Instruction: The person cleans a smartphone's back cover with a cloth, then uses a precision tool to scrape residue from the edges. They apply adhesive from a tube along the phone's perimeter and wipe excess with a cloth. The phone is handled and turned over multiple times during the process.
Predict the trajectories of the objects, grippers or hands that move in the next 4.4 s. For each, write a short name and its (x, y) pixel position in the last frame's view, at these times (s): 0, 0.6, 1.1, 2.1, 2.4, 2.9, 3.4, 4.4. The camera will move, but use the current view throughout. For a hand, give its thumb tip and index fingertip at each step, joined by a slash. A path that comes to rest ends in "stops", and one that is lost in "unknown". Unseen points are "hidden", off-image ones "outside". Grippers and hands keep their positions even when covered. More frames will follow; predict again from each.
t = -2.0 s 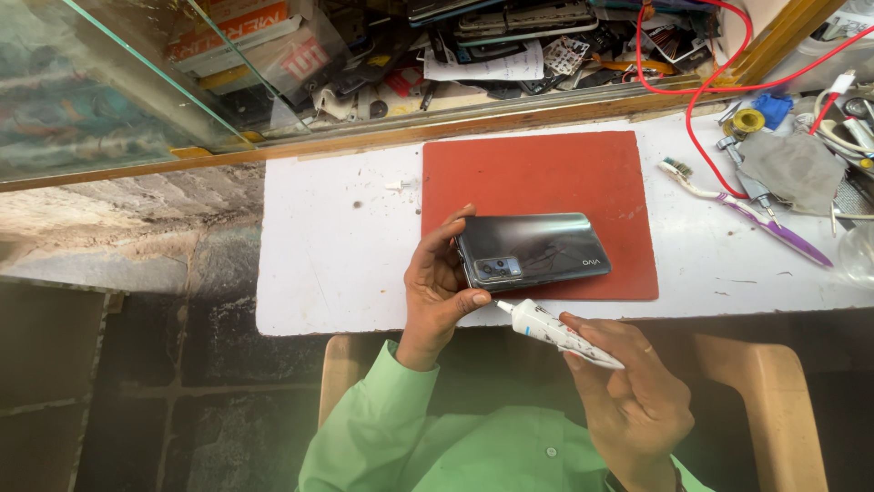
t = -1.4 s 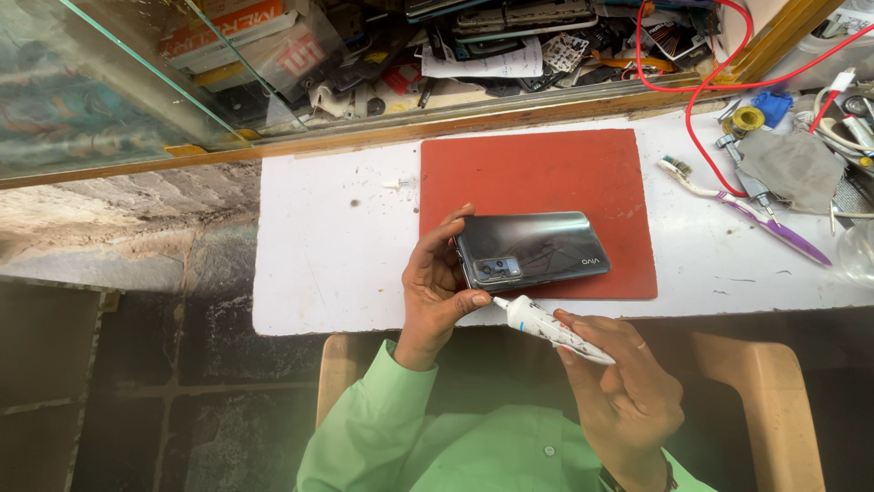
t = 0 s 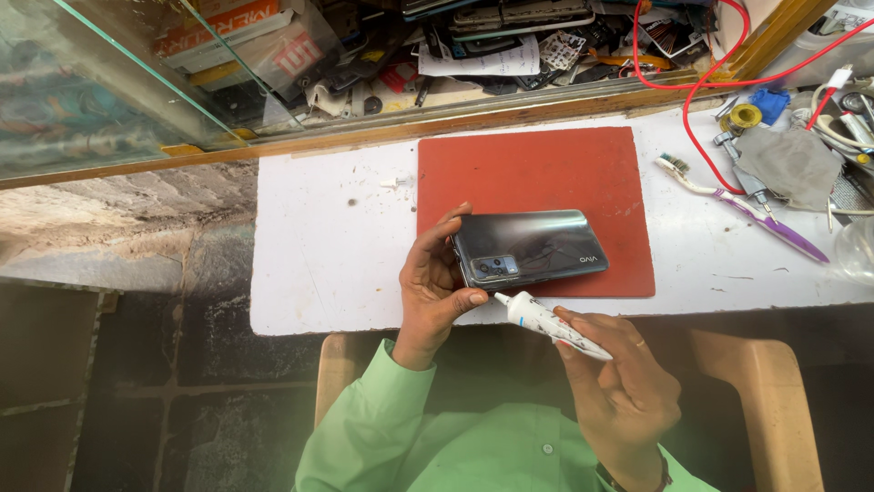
white adhesive tube: (552, 325) (556, 325) (564, 322) (573, 321) (574, 320) (589, 319) (583, 318) (595, 314)
right hand: (564, 341)/(581, 319) (566, 340)/(586, 319) (574, 340)/(591, 316) (582, 338)/(600, 313) (582, 339)/(598, 314) (595, 336)/(612, 311) (591, 336)/(607, 311) (603, 332)/(619, 308)

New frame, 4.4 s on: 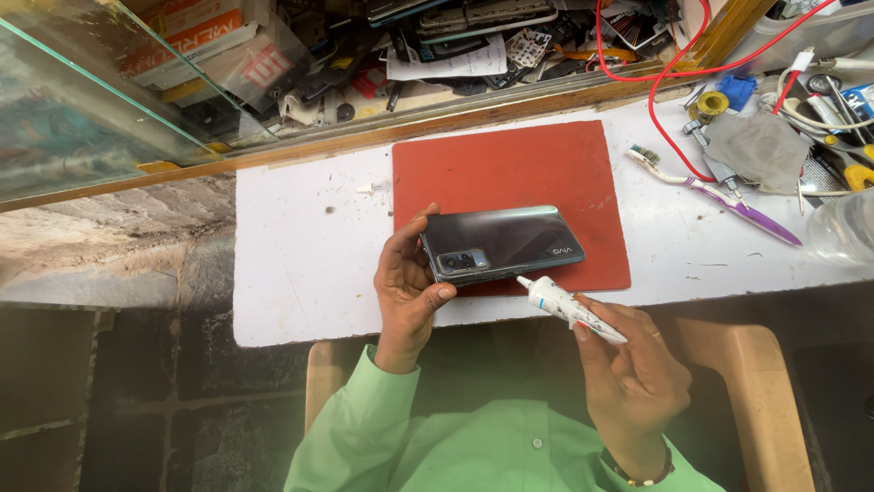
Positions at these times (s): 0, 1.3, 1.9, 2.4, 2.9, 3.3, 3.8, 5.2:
dark Vivo smartphone: (501, 245) (500, 242) (499, 242) (500, 242) (499, 242) (499, 241) (499, 241) (507, 226)
white adhesive tube: (572, 309) (604, 304) (597, 304) (596, 303) (613, 302) (616, 300) (630, 297) (628, 209)
left hand: (454, 289)/(424, 220) (446, 287)/(419, 218) (447, 287)/(418, 220) (446, 287)/(417, 220) (446, 286)/(417, 219) (446, 285)/(417, 218) (443, 283)/(415, 217) (491, 279)/(449, 155)
right hand: (581, 327)/(595, 301) (610, 321)/(626, 296) (602, 322)/(619, 297) (604, 322)/(621, 298) (617, 319)/(633, 297) (620, 318)/(636, 295) (633, 314)/(651, 293) (645, 216)/(666, 200)

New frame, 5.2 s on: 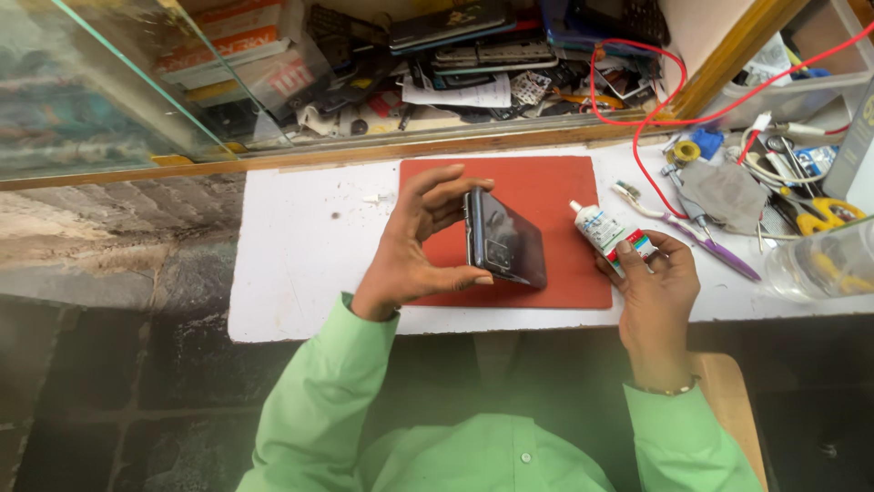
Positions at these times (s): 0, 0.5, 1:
left hand: (487, 288)/(458, 171) (497, 267)/(522, 139) (477, 256)/(568, 161)
right hand: (626, 245)/(645, 232) (513, 297)/(559, 193) (547, 285)/(517, 182)

